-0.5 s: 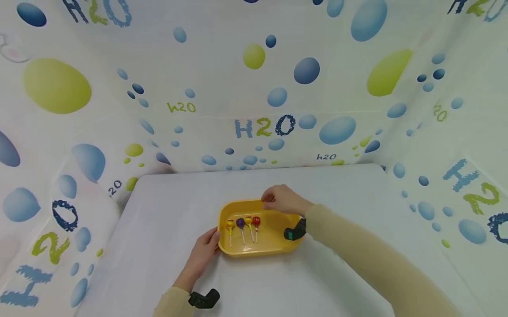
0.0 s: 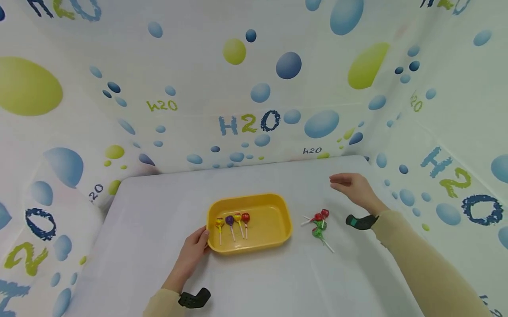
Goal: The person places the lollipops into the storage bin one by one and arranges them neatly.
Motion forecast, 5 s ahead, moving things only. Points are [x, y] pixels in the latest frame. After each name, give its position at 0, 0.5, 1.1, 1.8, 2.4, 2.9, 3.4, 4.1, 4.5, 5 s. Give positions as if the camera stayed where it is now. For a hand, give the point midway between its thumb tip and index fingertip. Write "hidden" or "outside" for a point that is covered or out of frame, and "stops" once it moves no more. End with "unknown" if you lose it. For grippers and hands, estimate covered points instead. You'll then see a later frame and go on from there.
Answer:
red lollipop: [325, 214] [324, 214] [324, 214] [327, 194] [261, 207] [254, 219] stops
right hand: [323, 183] [319, 209] [318, 212] [321, 191] [254, 206] [246, 217] [245, 217] [245, 216] [245, 217] [246, 211]

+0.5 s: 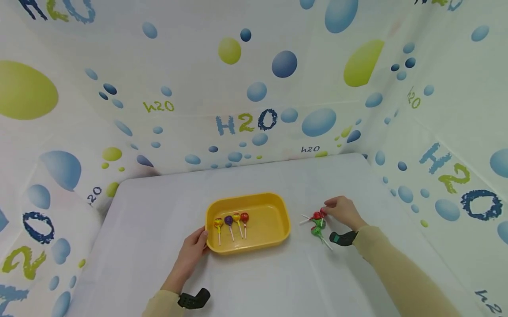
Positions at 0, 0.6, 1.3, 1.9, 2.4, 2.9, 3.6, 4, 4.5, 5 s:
red lollipop: [323, 212] [323, 212] [326, 192] [260, 206] [253, 219] stops
right hand: [318, 208] [317, 211] [319, 189] [252, 205] [245, 217] [244, 217] [244, 216] [244, 217] [244, 211] [305, 172]

